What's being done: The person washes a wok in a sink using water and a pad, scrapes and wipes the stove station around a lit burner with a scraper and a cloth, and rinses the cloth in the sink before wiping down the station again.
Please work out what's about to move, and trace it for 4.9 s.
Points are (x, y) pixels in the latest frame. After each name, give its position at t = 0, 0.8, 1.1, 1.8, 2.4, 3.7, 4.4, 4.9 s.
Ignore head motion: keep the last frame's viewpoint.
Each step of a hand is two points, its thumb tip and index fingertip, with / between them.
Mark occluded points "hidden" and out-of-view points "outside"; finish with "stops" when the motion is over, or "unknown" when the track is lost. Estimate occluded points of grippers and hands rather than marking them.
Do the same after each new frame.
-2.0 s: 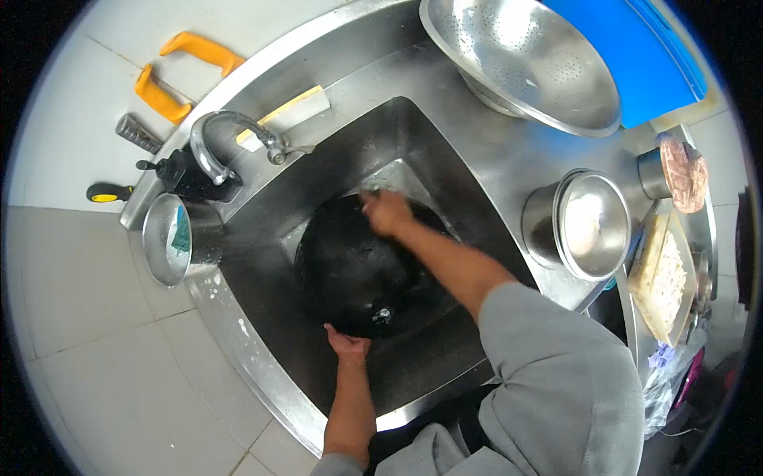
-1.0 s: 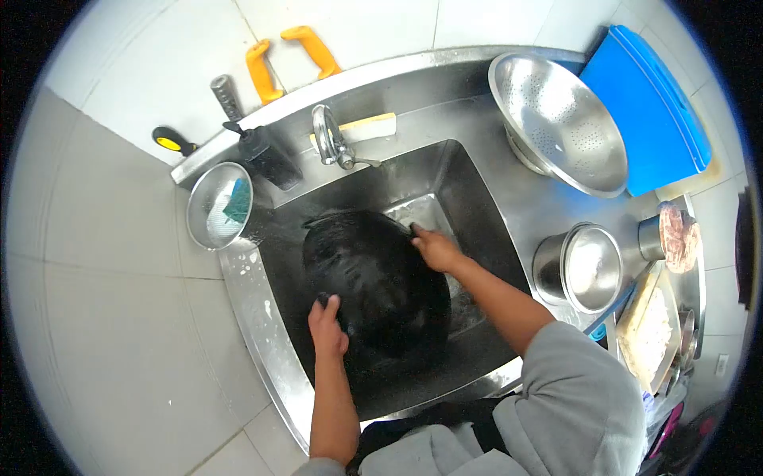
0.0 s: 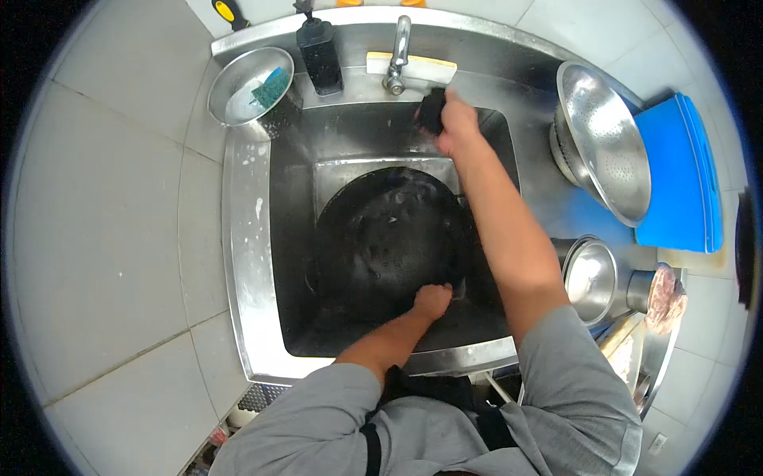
black wok: (391, 240) (388, 232) (377, 218) (381, 218) (378, 216) (386, 217) (381, 216) (388, 215)
left hand: (443, 294)/(441, 291) (311, 262)/(320, 270) (310, 249)/(317, 257) stops
right hand: (449, 88)/(433, 88) (348, 212)/(350, 196) (395, 200)/(397, 183) (378, 217)/(385, 191) (353, 184)/(374, 162) (421, 257)/(425, 236) (362, 192)/(376, 170) (350, 194)/(370, 172)

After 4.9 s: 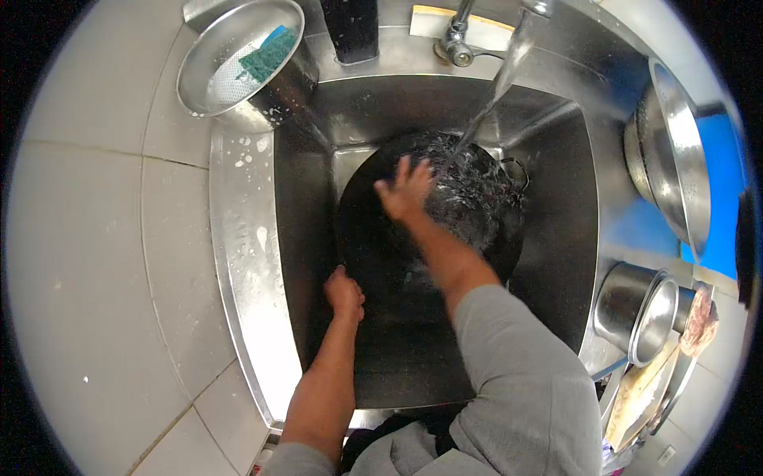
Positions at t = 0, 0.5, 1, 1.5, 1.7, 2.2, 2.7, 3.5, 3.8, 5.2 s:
black wok: (432, 221) (434, 239) (476, 313) (466, 369) (467, 337) (509, 287) (503, 274) (546, 223) (551, 232) (561, 288)
black scouring pad: hidden hidden hidden (513, 320) (513, 320) (513, 320) hidden hidden (380, 250) hidden
left hand: (339, 265)/(349, 273) (339, 265)/(350, 270) (421, 266)/(429, 292) (415, 306)/(417, 330) (423, 271)/(415, 303) (557, 213)/(554, 183) (461, 144)/(464, 130) (459, 300)/(468, 289) (385, 248)/(384, 231) outside
right hand: (381, 193)/(405, 164) (468, 294)/(458, 270) (518, 267)/(537, 246) (455, 134)/(435, 136) (429, 98)/(402, 104) (562, 186)/(543, 181) (588, 193)/(574, 198) (668, 196)/(671, 176) (659, 215)/(665, 192) (632, 242)/(636, 224)

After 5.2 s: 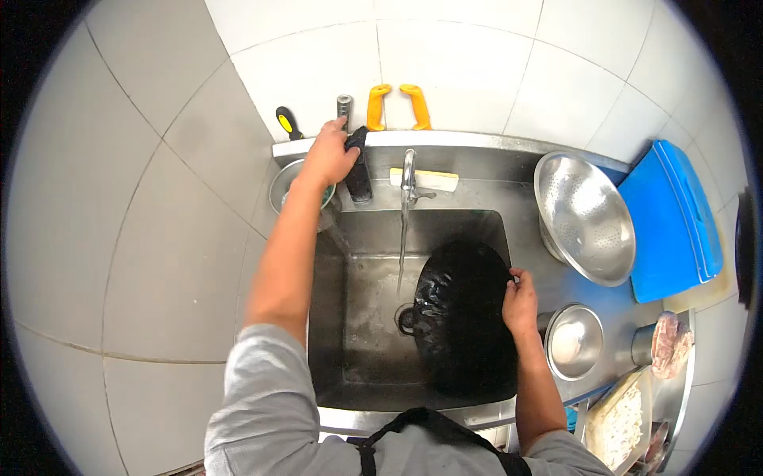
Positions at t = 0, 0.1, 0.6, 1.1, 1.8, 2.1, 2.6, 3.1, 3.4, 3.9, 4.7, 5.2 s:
black wok: (465, 317) (465, 315) (466, 316) (469, 314) (471, 306) (472, 307) (468, 306) (463, 316) (452, 312) (436, 323) (413, 321) (402, 318)
black scouring pad: (355, 143) (357, 139) (351, 181) (358, 145) (362, 153) (365, 155) (435, 239) (392, 331) (353, 359) (320, 409) outside outside
left hand: (354, 145)/(344, 136) (357, 144)/(346, 137) (334, 158)/(337, 166) (353, 121)/(344, 140) (359, 136)/(353, 140) (357, 136)/(355, 142) (438, 235)/(415, 201) (407, 310)/(394, 300) (365, 327)/(354, 328) (352, 363)/(341, 350) (297, 435)/(300, 421) (245, 468)/(247, 456)
right hand: (512, 282)/(515, 271) (512, 282)/(515, 271) (512, 281)/(515, 271) (514, 282)/(516, 271) (514, 279)/(516, 267) (515, 277)/(519, 266) (512, 280)/(514, 270) (508, 280)/(510, 270) (503, 266)/(505, 261) (482, 280)/(489, 275) (478, 298)/(486, 292) (457, 316)/(462, 303)

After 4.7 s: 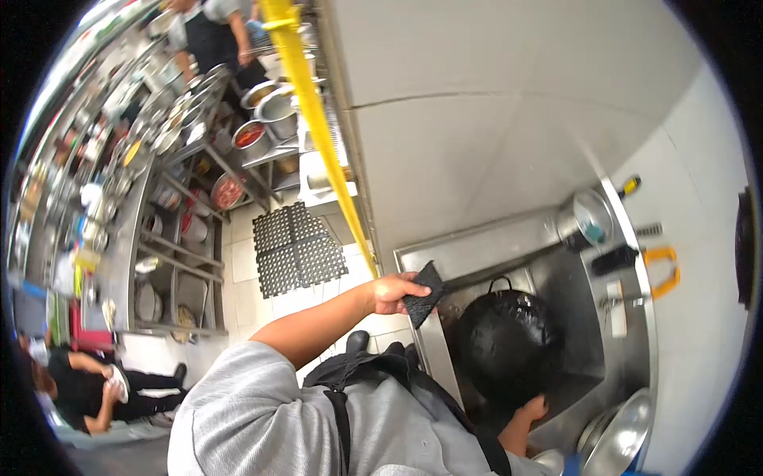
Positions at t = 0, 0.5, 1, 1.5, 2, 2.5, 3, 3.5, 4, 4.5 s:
black scouring pad: (423, 294) (354, 257) hidden hidden hidden hidden hidden (368, 167) (360, 146) (353, 127)
bamboo wok brush: hidden (353, 171) (353, 171) (353, 171) (353, 171) (353, 171) (353, 171) (348, 169) (354, 150) (345, 143)
left hand: (431, 291)/(436, 288) (330, 239)/(344, 238) (345, 106)/(341, 103) (361, 136)/(363, 137) (362, 103)/(363, 99) (368, 110)/(368, 110) (340, 106)/(343, 105) (345, 151)/(354, 146) (369, 165)/(386, 167) (327, 116)/(344, 117)
right hand: (545, 390)/(546, 394) (529, 379)/(535, 379) (484, 374)/(494, 372) (404, 389)/(426, 396) (374, 411)/(395, 423) (381, 401)/(399, 408) (349, 367)/(354, 369) (326, 159)/(346, 161) (324, 142)/(350, 148) (318, 141)/(343, 144)

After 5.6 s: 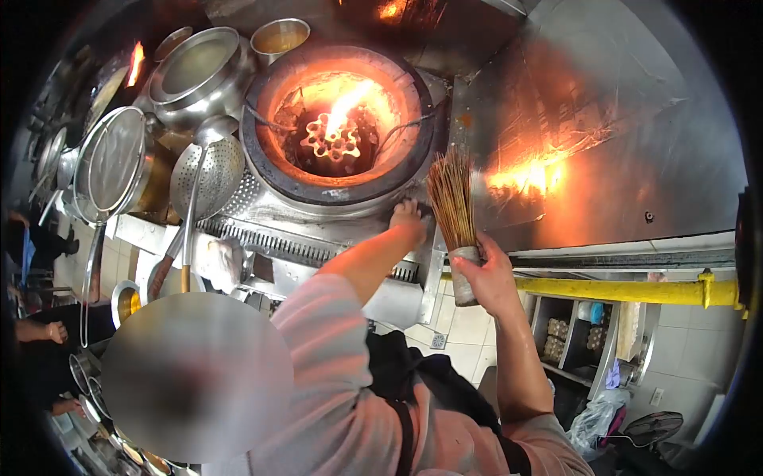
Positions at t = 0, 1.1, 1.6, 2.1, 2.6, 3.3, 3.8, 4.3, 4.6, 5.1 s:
black scouring pad: (417, 208) (309, 226) stops
bamboo wok brush: (457, 226) hidden hidden (406, 269) (406, 269) (406, 269) (406, 269) (406, 269) (406, 269) (418, 252)
long metal ladle with wooden handle: (197, 190) (197, 190) (197, 190) (201, 206) (217, 106) (196, 82) (238, 169) (436, 315) (482, 294) (481, 251)
left hand: (412, 231)/(414, 213) (310, 341)/(299, 318) (287, 425)/(272, 413) (245, 400)/(241, 384) (226, 387)/(226, 373) (208, 368)/(208, 353) (237, 370)/(234, 346) (292, 361)/(296, 337) (361, 311)/(365, 289) (438, 296)/(420, 280)
right hand: (456, 262)/(468, 236) (311, 320)/(302, 287) (184, 286)/(196, 291) (173, 278)/(182, 290) (190, 192)/(197, 184) (167, 98)/(167, 104) (237, 230)/(231, 237) (491, 406)/(470, 399) (491, 378)/(488, 362) (479, 358)/(501, 328)

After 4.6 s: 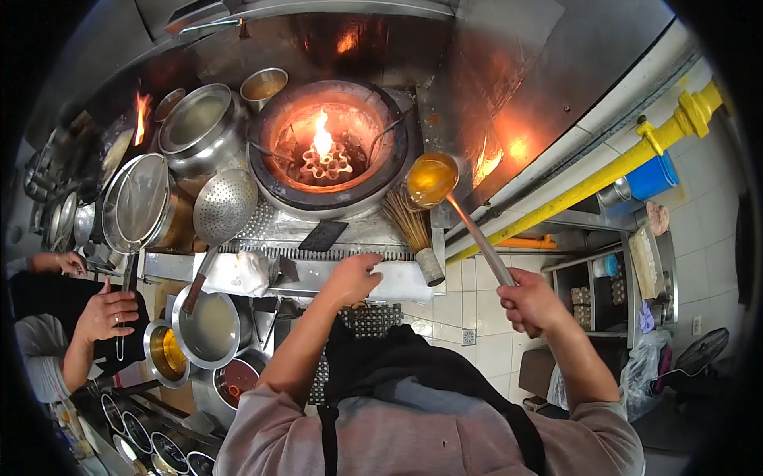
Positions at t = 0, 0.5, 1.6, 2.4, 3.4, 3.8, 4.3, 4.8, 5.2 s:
black scouring pad: (323, 236) (323, 236) (323, 236) (323, 236) (375, 227) (377, 220) (392, 217) hidden hidden
bamboo wok brush: (414, 236) (413, 219) (362, 228) (371, 208) (523, 302) (573, 307) (627, 217) (597, 193) (613, 176)
long metal ladle with wooden handle: (472, 232) (463, 202) (246, 185) (217, 236) (217, 236) (217, 236) (217, 236) hidden hidden
left hand: (376, 275)/(377, 258) (441, 256)/(423, 248) (269, 313)/(271, 305) (263, 319)/(270, 318) (382, 241)/(379, 223) (385, 230)/(376, 216) (408, 228)/(404, 209) (391, 239)/(380, 233) (430, 267)/(418, 262)
right hand: (500, 292)/(494, 282) (487, 285)/(498, 257) (270, 230)/(254, 200) (375, 249)/(372, 228) (542, 341)/(519, 322) (585, 345)/(566, 329) (617, 235)/(607, 230) (587, 201)/(586, 203) (603, 190)/(602, 195)

